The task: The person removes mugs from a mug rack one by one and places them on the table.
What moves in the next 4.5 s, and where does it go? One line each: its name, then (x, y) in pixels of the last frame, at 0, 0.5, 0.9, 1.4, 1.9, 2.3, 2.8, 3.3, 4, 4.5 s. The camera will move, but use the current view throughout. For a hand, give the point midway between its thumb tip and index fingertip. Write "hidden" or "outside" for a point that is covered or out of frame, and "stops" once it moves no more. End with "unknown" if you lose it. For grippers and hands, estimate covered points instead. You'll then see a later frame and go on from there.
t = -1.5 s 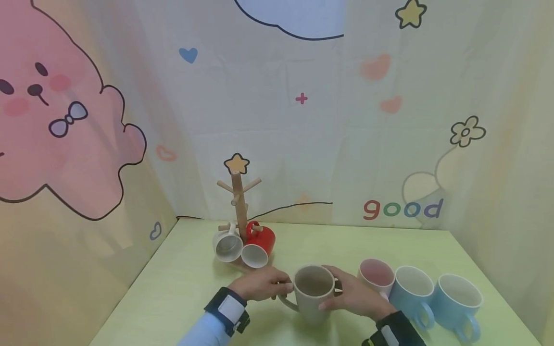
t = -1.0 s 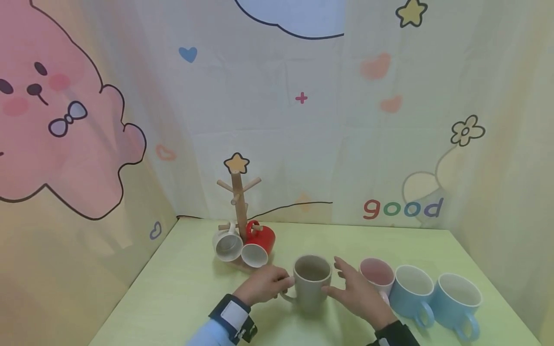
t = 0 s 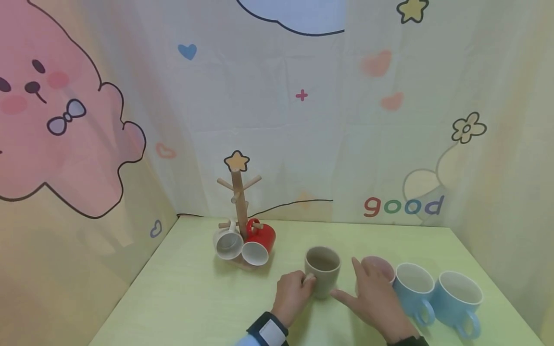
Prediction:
gray-beige mug: (322, 270) (332, 269) (335, 269) (338, 270) stops
left hand: (313, 276) (334, 283) (343, 287) (347, 291) (336, 283) (313, 272) (271, 262) (224, 238) (231, 223) (232, 225)
right hand: (342, 268) (347, 284) (350, 295) (350, 297) (348, 297) (339, 296) (332, 296) (315, 295) (300, 298) (300, 299)

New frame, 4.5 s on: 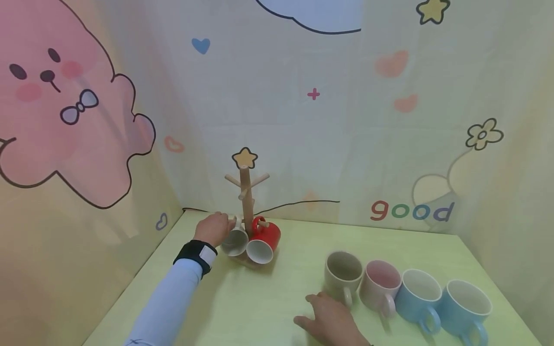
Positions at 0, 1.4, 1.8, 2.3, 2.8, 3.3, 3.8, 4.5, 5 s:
white ribbed mug: (234, 240) (240, 245) (241, 245) (245, 246) (239, 245) (239, 245) (242, 246) (244, 246) (240, 249)
left hand: (238, 222) (241, 226) (241, 227) (246, 228) (230, 223) (237, 235) (246, 242) (249, 243) (245, 248)

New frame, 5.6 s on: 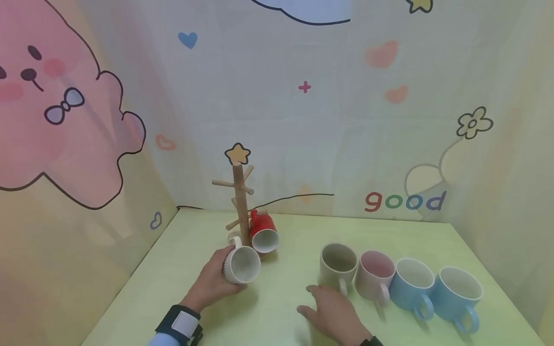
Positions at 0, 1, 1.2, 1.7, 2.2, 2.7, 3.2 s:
white ribbed mug: (241, 263) (291, 306) (293, 312) (288, 311) (286, 296) (312, 261) (370, 240)
left hand: (248, 260) (293, 298) (293, 304) (288, 298) (281, 277) (274, 267) (252, 277)
right hand: (305, 292) (305, 273) (302, 281) (306, 292) (308, 293) (330, 269) (383, 251)

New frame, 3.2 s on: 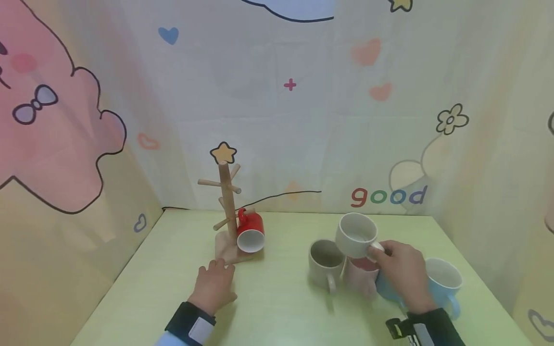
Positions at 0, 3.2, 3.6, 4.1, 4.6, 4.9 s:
white ribbed mug: (357, 235) (472, 286) (477, 291) stops
left hand: (241, 277) (239, 271) (239, 270) (242, 263) (246, 257) (248, 255)
right hand: (369, 245) (472, 274) (431, 256) (386, 246) (341, 255) (326, 262)

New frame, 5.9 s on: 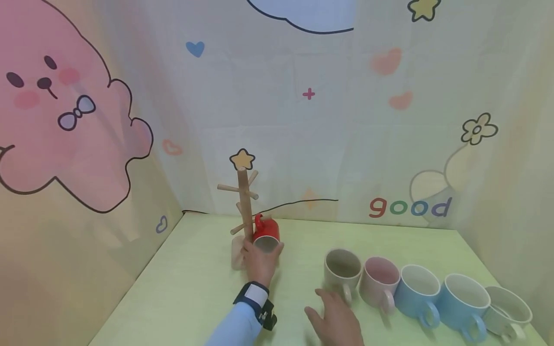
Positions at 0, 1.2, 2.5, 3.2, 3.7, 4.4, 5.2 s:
red mug: (267, 235) (266, 234) (288, 239) (288, 270) (286, 295) (287, 307) (289, 290)
left hand: (269, 236) (270, 232) (287, 236) (289, 257) (292, 281) (295, 290) (290, 269)
right hand: (312, 291) (315, 295) (317, 291) (315, 286) (303, 288) (301, 302) (301, 294)

